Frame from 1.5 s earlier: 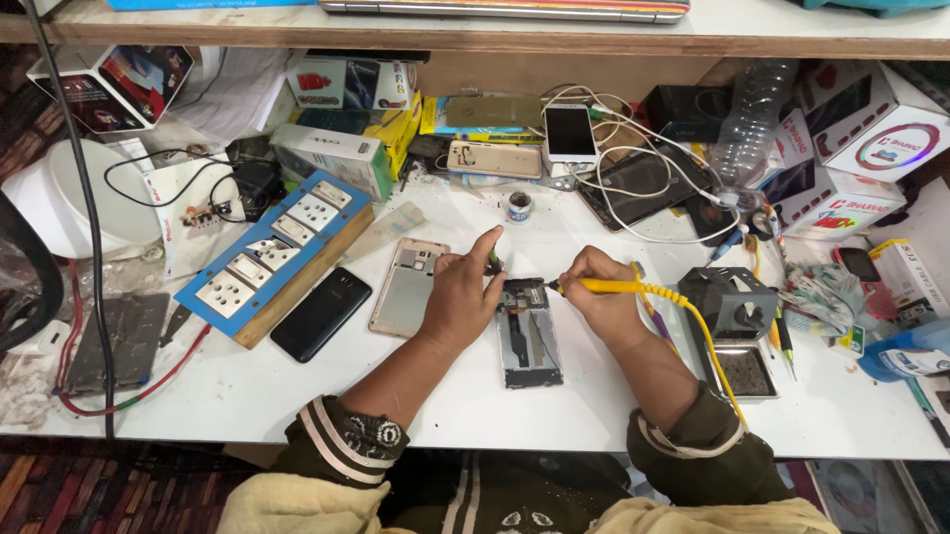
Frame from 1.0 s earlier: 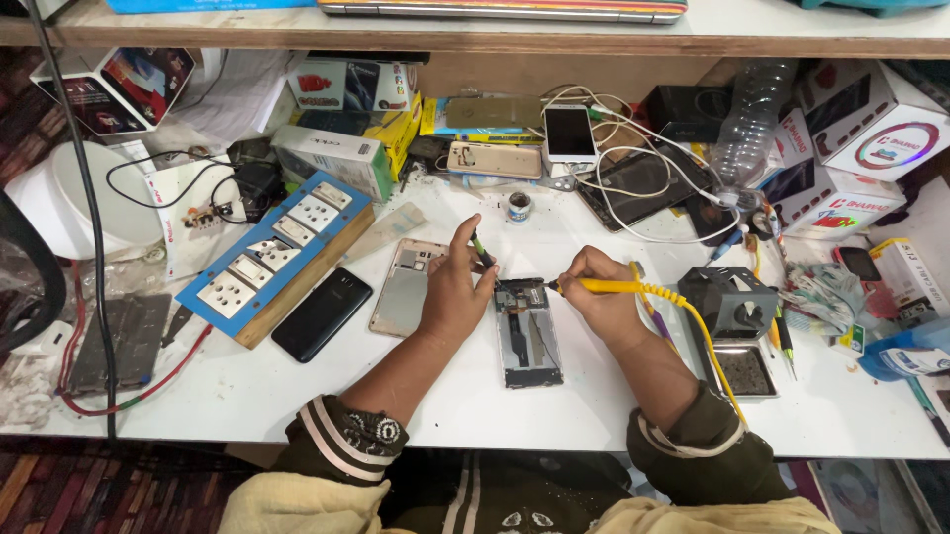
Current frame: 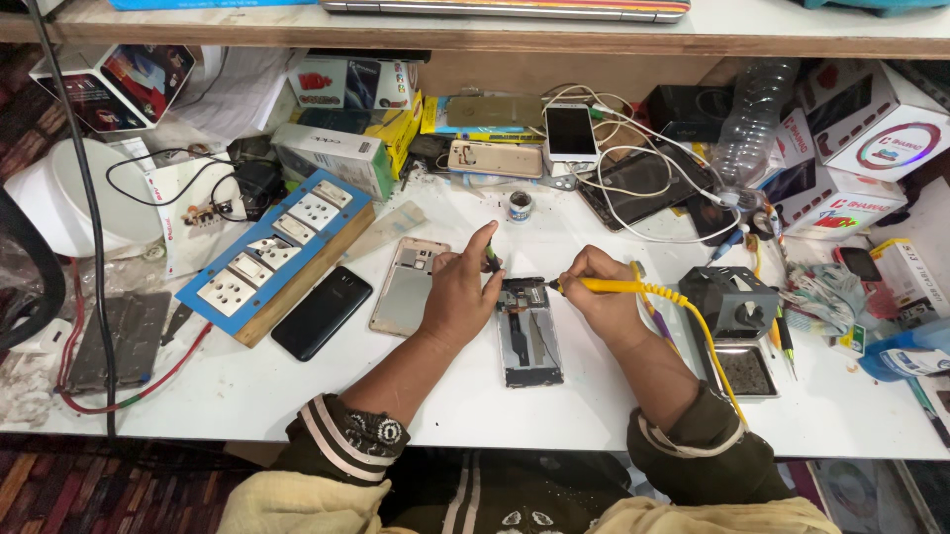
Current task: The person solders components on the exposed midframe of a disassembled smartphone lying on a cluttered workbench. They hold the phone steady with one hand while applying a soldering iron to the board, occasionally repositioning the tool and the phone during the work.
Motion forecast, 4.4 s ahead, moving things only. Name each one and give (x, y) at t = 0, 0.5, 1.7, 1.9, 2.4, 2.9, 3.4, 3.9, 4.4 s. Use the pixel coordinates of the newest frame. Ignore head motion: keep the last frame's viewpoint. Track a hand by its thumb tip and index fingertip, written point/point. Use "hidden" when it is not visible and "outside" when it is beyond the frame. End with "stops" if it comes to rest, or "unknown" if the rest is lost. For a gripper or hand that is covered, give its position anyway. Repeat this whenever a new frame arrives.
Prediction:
small green and black screwdriver: (490, 258) (482, 252) (478, 250) stops
left hand: (500, 277)/(491, 225) (498, 273)/(479, 217) (495, 272)/(473, 215) (494, 272)/(472, 215) (495, 273)/(474, 216) (492, 269)/(464, 210) stops

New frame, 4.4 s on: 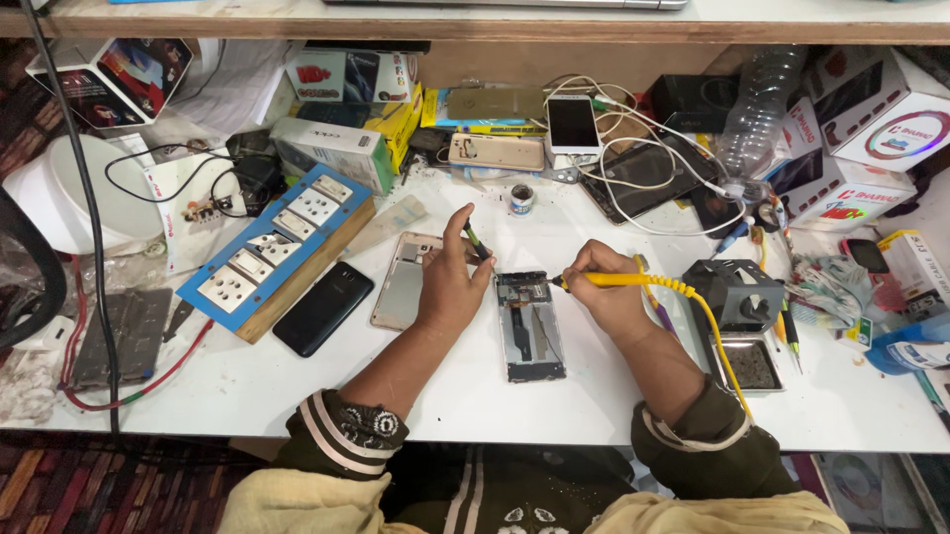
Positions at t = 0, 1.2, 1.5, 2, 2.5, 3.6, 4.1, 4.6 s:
small green and black screwdriver: (477, 243) (476, 241) (474, 243) (485, 251) (486, 252) (491, 255) (497, 258) (499, 259)
left hand: (493, 265)/(468, 207) (494, 263)/(469, 203) (494, 264)/(462, 204) (503, 277)/(480, 214) (503, 279)/(485, 218) (507, 281)/(494, 222) (509, 285)/(502, 223) (512, 281)/(505, 226)

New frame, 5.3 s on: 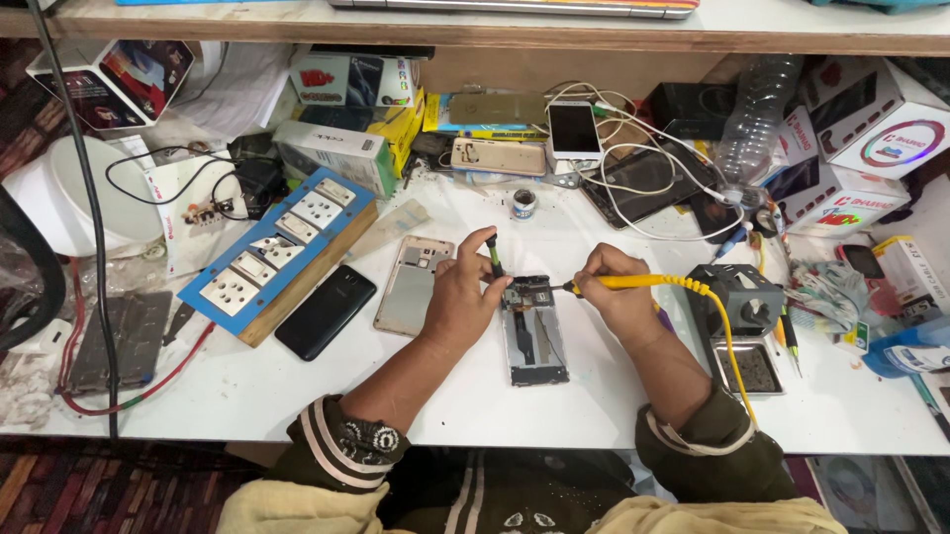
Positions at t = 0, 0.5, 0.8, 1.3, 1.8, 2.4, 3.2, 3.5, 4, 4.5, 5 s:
small green and black screwdriver: (494, 258) (495, 258) (493, 256) (494, 257) (479, 245) (487, 251) (491, 256) (492, 256) (491, 254) stops
left hand: (507, 283)/(492, 233) (512, 286)/(493, 233) (507, 281)/(489, 229) (507, 283)/(492, 231) (499, 267)/(464, 217) (505, 271)/(481, 219) (504, 277)/(490, 226) (506, 276)/(492, 224) (506, 275)/(492, 222) (506, 273)/(492, 220) (504, 269)/(485, 217)

